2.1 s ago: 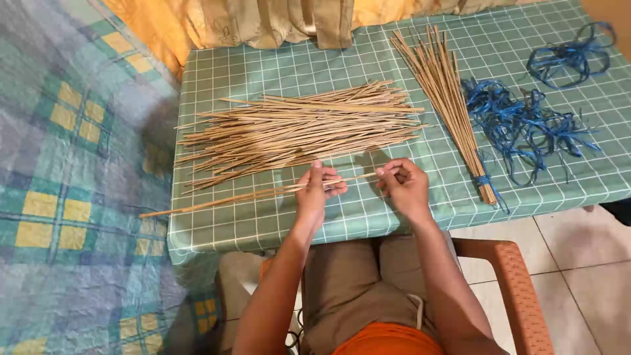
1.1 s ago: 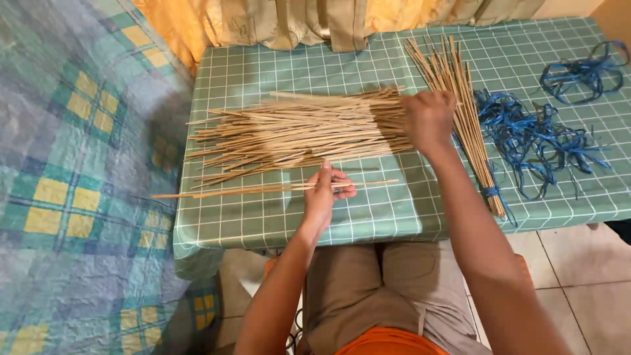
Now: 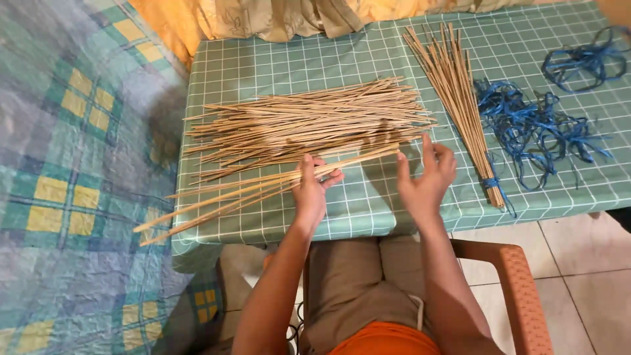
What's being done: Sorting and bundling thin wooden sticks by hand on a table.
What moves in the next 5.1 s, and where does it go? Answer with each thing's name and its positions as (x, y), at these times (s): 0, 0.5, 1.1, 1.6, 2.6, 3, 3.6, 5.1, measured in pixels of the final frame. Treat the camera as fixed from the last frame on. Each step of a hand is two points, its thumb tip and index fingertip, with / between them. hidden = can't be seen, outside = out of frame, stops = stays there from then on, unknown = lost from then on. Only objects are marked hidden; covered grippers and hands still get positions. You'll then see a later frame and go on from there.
untied bunch of thin wooden sticks: (271, 181) (263, 193) (270, 193) (264, 196) (266, 192) (262, 195) stops
thin wooden stick: hidden hidden hidden hidden hidden (336, 112) (307, 174) hidden
left hand: (304, 157)/(319, 163) (311, 158)/(326, 170) (322, 161)/(346, 172) (319, 159)/(343, 178) (339, 174)/(345, 154) (335, 170)/(337, 146) (342, 161)/(354, 165) (328, 161)/(325, 146)
right hand: (400, 155)/(422, 136) (361, 182)/(373, 158) (393, 170)/(382, 162) (380, 170)/(377, 165) (362, 131)/(361, 121) (392, 126)/(381, 122) (394, 170)/(382, 167) (387, 177)/(404, 137)

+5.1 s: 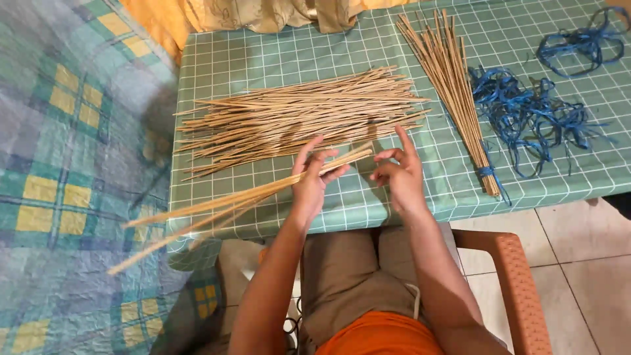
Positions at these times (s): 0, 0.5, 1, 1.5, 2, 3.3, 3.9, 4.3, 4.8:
untied bunch of thin wooden sticks: (256, 190) (257, 182) (247, 190) (249, 195) (241, 203) (250, 189) (254, 184) (246, 186) (248, 185)
left hand: (322, 154)/(319, 138) (313, 149)/(322, 145) (295, 150)/(316, 149) (298, 154)/(315, 137) (298, 154)/(321, 156) (298, 150)/(331, 165) (307, 151)/(335, 165) (300, 150)/(329, 163) (311, 152)/(328, 146)
right hand: (381, 169)/(399, 127) (376, 166)/(363, 153) (365, 130)/(361, 125) (386, 126)/(376, 126) (381, 151)/(411, 116) (367, 158)/(375, 133) (385, 146)/(379, 140) (376, 128)/(373, 125) (406, 138)/(397, 136)

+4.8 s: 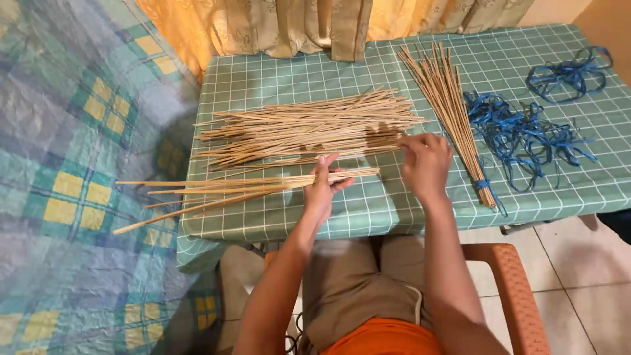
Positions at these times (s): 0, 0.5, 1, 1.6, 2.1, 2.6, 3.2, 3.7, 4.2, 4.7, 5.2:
untied bunch of thin wooden sticks: (259, 188) (256, 182) (249, 187) (247, 190) (241, 193) (241, 195) (245, 192) (255, 189) (250, 191) (246, 191) (241, 194)
left hand: (319, 159)/(335, 156) (308, 154)/(330, 161) (302, 154)/(324, 161) (300, 154)/(319, 160) (305, 156)/(323, 164) (304, 154)/(322, 163) (303, 156)/(322, 163) (314, 155)/(335, 165) (314, 154)/(335, 164) (305, 158)/(329, 167) (302, 155)/(322, 162)
right hand: (407, 150)/(399, 148) (381, 164)/(380, 157) (385, 171)/(390, 144) (381, 153)/(374, 131) (377, 156)/(372, 143) (378, 156)/(372, 142) (378, 155)/(373, 145) (379, 155)/(378, 136) (381, 156)/(377, 143) stops

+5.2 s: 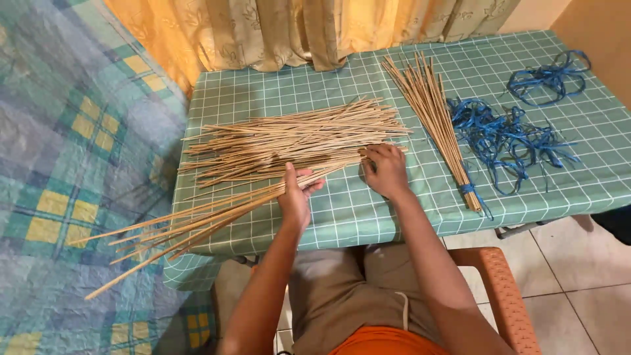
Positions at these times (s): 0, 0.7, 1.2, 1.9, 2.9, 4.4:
untied bunch of thin wooden sticks: (227, 207) (229, 203) (229, 204) (229, 199) (245, 192) (237, 194)
left hand: (287, 167)/(308, 173) (286, 164)/(308, 171) (285, 162)/(307, 170) (292, 166)/(316, 176) (312, 167)/(326, 165) (282, 165)/(303, 172)
right hand: (365, 163)/(362, 154) (366, 164)/(361, 154) (366, 162)/(363, 154) (388, 150)/(380, 148) (387, 166)/(378, 169) (398, 172)/(395, 164)

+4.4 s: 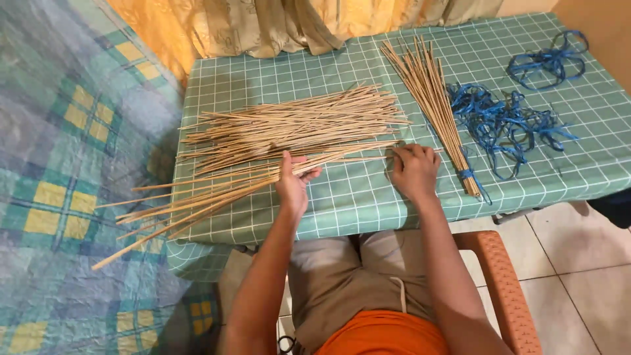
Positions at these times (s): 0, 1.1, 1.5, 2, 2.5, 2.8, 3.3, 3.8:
untied bunch of thin wooden sticks: (237, 183) (248, 181) stops
left hand: (281, 154)/(302, 161) (298, 154)/(318, 164) (300, 155)/(319, 163) (317, 157)/(326, 153) (310, 157)/(323, 161) (310, 157)/(324, 160) (307, 153)/(320, 157) (298, 153)/(313, 160)
right hand: (396, 160)/(394, 152) (418, 144)/(413, 140) (418, 139)/(409, 139) (372, 161)/(365, 160) (361, 161)/(360, 157) (386, 146)/(384, 136) (426, 145)/(442, 127) (400, 175)/(396, 146)

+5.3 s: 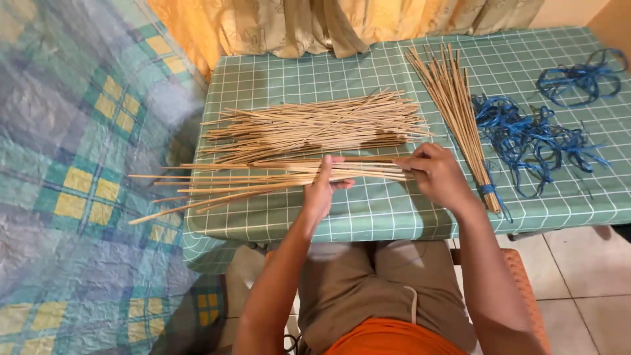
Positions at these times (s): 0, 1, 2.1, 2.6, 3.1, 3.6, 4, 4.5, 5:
untied bunch of thin wooden sticks: (271, 179) (264, 180) (259, 186) (260, 186) (267, 190) (268, 186) (266, 188) (260, 186) (261, 187)
left hand: (325, 158)/(340, 157) (316, 152)/(329, 164) (292, 152)/(310, 160) (299, 153)/(316, 163) (313, 155)/(323, 165) (315, 156)/(328, 166) (317, 156)/(329, 165) (308, 152)/(321, 162) (313, 154)/(323, 163)
right hand: (412, 167)/(400, 170) (390, 163)/(392, 161) (393, 155)/(393, 150) (399, 157)/(417, 139) (399, 154)/(402, 145) (408, 154)/(417, 138) (382, 163)/(379, 143) (395, 163)/(391, 159) (396, 165)/(390, 163)

